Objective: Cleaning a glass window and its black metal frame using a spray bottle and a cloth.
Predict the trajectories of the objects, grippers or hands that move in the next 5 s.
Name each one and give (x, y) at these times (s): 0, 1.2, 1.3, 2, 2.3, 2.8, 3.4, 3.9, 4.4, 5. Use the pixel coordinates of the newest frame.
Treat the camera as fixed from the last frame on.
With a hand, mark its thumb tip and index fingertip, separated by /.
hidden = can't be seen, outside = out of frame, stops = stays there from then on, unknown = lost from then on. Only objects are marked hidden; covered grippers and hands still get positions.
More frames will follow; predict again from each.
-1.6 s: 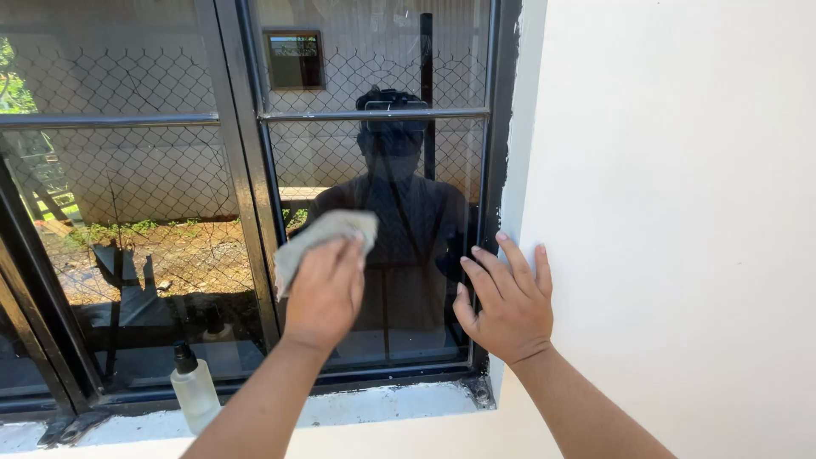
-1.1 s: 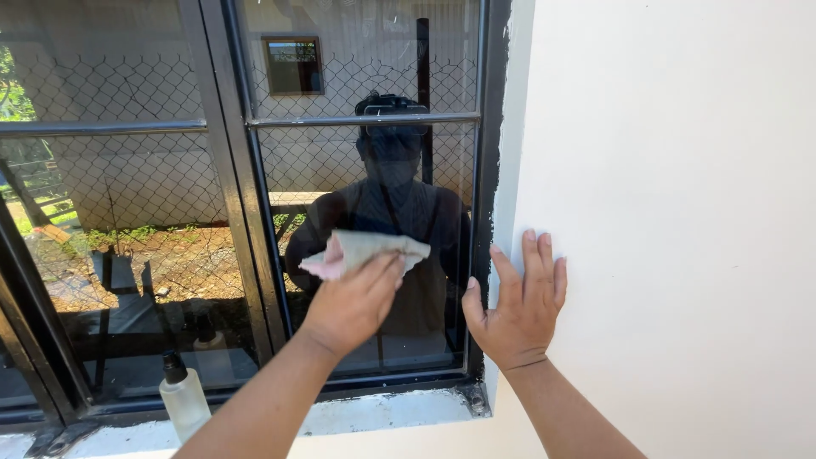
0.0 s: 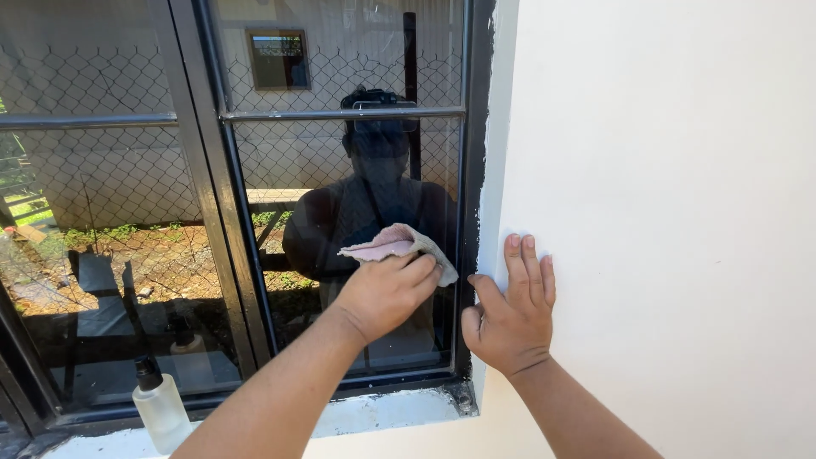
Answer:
grey cleaning cloth: (402, 247) (410, 236) (407, 194) (433, 149) (434, 170) (414, 245) (417, 294) (426, 234) (421, 316) (426, 353)
left hand: (423, 283)/(437, 265) (435, 270)/(446, 251) (436, 233)/(447, 206) (479, 137)/(467, 134) (480, 173)/(462, 156) (463, 267)/(447, 252) (462, 324)/(453, 312) (468, 266)/(474, 247) (452, 359)/(461, 354) (440, 403)/(458, 396)
right hand: (487, 300)/(476, 277) (499, 250)/(518, 189) (499, 251)/(518, 190) (499, 253)/(516, 198) (499, 266)/(514, 211) (485, 307)/(506, 263) (483, 309)/(507, 267) (490, 318)/(512, 276) (484, 332)/(509, 276) (489, 331)/(509, 278)

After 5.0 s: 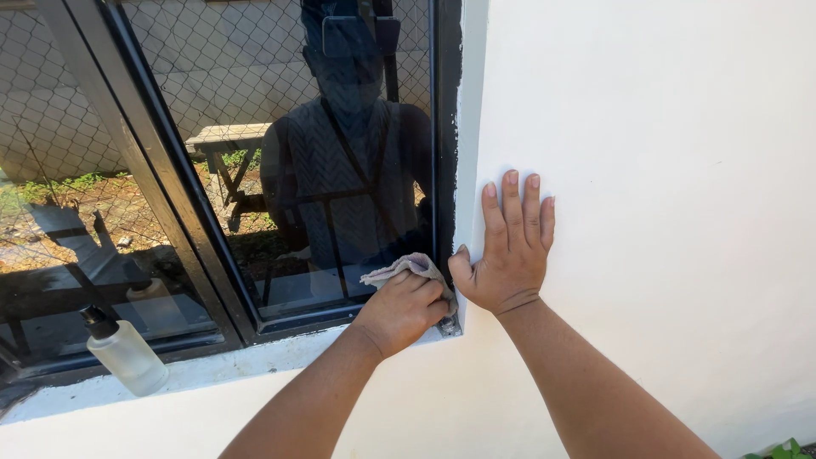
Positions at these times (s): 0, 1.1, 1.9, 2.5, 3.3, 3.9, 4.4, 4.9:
grey cleaning cloth: (412, 272) (406, 261) (338, 288) (371, 282) (299, 305) (337, 293) (387, 285) (346, 288)
left hand: (427, 317)/(445, 309) (438, 275)/(435, 268) (368, 294)/(365, 286) (424, 294)/(416, 283) (317, 310)/(324, 304) (358, 309)/(368, 296) (414, 301)/(423, 287) (371, 308)/(381, 286)
right hand: (472, 245)/(491, 186) (475, 244)/(495, 184) (478, 245)/(499, 184) (450, 307)/(440, 264) (449, 316)/(447, 299) (448, 318)/(444, 302) (448, 317)/(445, 304) (451, 315)/(449, 298)

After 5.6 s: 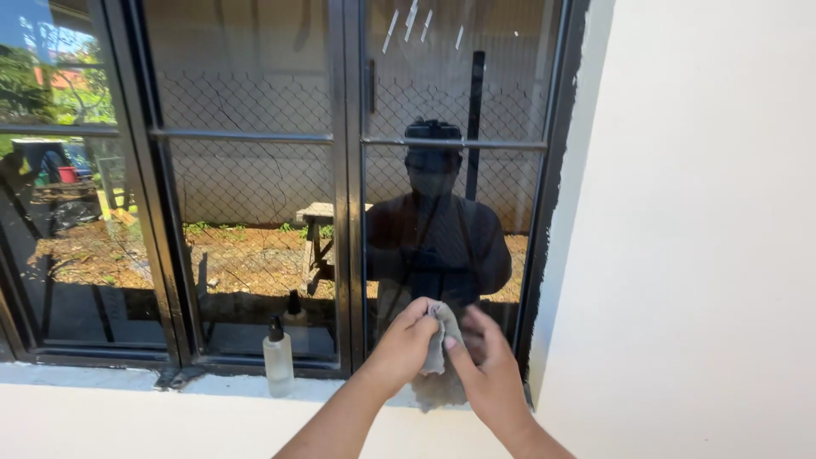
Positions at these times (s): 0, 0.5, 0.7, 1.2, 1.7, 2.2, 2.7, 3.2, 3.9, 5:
grey cleaning cloth: (440, 347) (471, 286) (492, 216) (519, 151) (492, 150) (442, 313) (431, 404) (426, 407) (425, 405) (446, 392)
frosted spray bottle with black nozzle: (278, 361) (278, 361) (278, 361) (278, 361) (278, 361) (278, 361) (338, 374) (362, 394) (388, 411) (353, 362)
left hand: (434, 321)/(449, 320) (454, 249)/(458, 240) (425, 183)/(428, 165) (428, 162)/(435, 137) (426, 171)/(431, 143) (333, 326)/(316, 309) (356, 381)/(330, 341) (383, 404)/(369, 338) (402, 428)/(400, 366) (370, 370)/(350, 332)
right hand: (451, 341)/(470, 306) (481, 252)/(476, 262) (522, 188)/(525, 188) (533, 133)/(541, 132) (474, 179)/(466, 160) (458, 285)/(446, 279) (440, 371)/(429, 361) (445, 379)/(432, 369) (444, 377)/(427, 373) (475, 367)/(454, 364)

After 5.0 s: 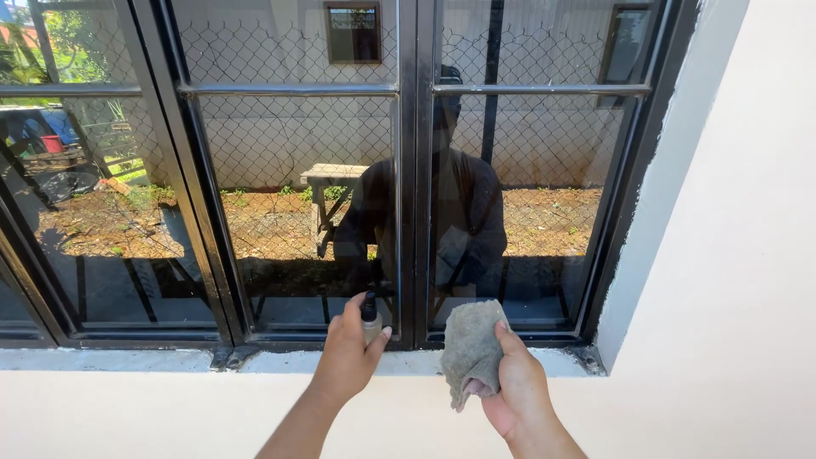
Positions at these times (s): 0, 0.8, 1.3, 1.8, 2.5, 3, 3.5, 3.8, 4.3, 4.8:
grey cleaning cloth: (472, 351) (567, 175) (480, 39) (486, 51) (551, 44) (539, 62) (702, 23) (656, 90) (609, 85) (581, 94)
frosted spray bottle with black nozzle: (371, 326) (359, 313) (359, 313) hidden hidden hidden hidden hidden hidden hidden
left hand: (387, 332)/(363, 292) (389, 233)/(354, 190) (421, 76)/(412, 30) (415, 70)/(405, 38) (404, 75)/(398, 38) (404, 77)/(397, 45) (408, 78)/(399, 44) (409, 78)/(402, 46) (420, 77)/(411, 43) (418, 81)/(412, 45)
right hand: (503, 324)/(479, 321) (615, 154)/(589, 142) (473, 62)/(474, 46) (455, 85)/(448, 62) (519, 55)/(525, 44) (538, 98)/(518, 74) (680, 88)/(696, 18) (670, 103)/(666, 67) (584, 96)/(583, 85) (580, 118)/(578, 79)

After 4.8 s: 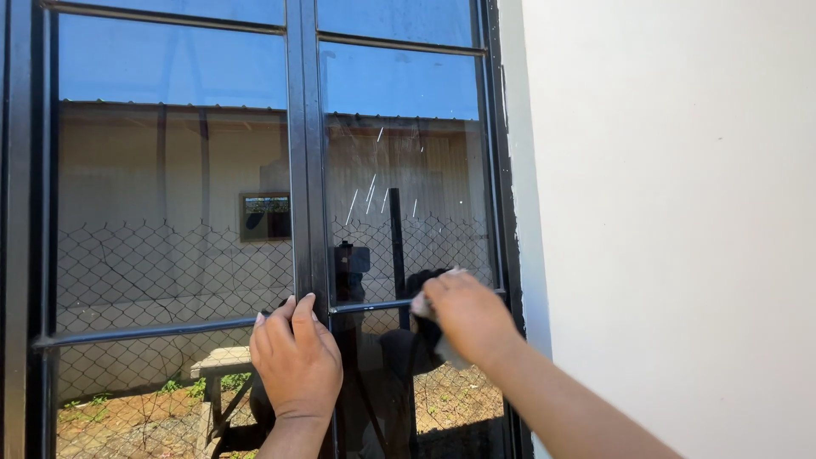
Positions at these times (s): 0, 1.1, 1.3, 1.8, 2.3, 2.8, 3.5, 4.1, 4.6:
grey cleaning cloth: (440, 310) (348, 323) (346, 289) (304, 240) (309, 238) (312, 219) (298, 101) (298, 47) (346, 76)
left hand: (313, 318)/(306, 294) (304, 324)/(294, 299) (300, 324)/(289, 298) (290, 332)/(278, 305) (287, 322)/(286, 293) (279, 236)/(261, 144) (287, 238)/(258, 146) (293, 236)/(262, 138) (297, 241)/(269, 147)
right hand: (444, 327)/(435, 299) (348, 321)/(341, 312) (355, 267)/(355, 262) (299, 262)/(289, 236) (307, 263)/(301, 229) (304, 260)/(301, 214) (288, 124)/(293, 85) (281, 63)/(287, 21) (334, 96)/(335, 65)

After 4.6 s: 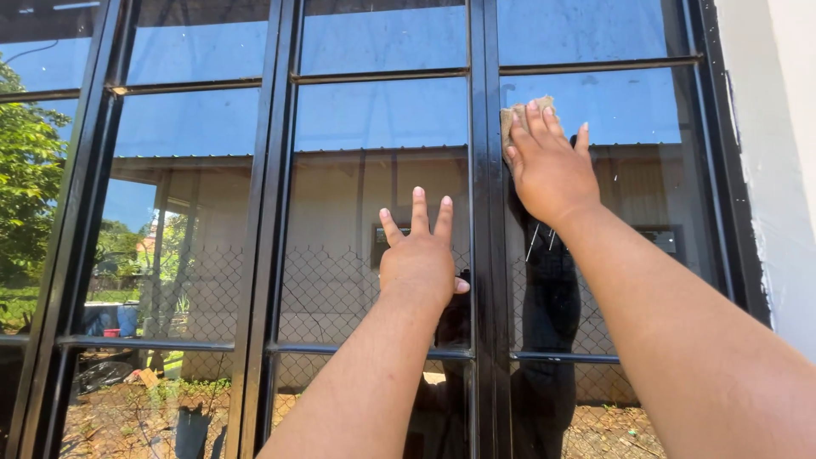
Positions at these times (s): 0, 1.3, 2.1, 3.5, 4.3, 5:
grey cleaning cloth: (527, 125) (566, 258) (636, 305) (547, 304) (684, 362) (675, 315)
left hand: (465, 291)/(446, 197) (484, 341)/(482, 244) (473, 350)/(475, 233) (473, 358)/(456, 296) (473, 364)/(455, 300) (499, 327)/(462, 293)
right hand: (513, 146)/(514, 115) (549, 281)/(549, 239) (614, 332)/(634, 288) (522, 331)/(509, 294) (661, 386)/(661, 340) (665, 329)/(665, 297)

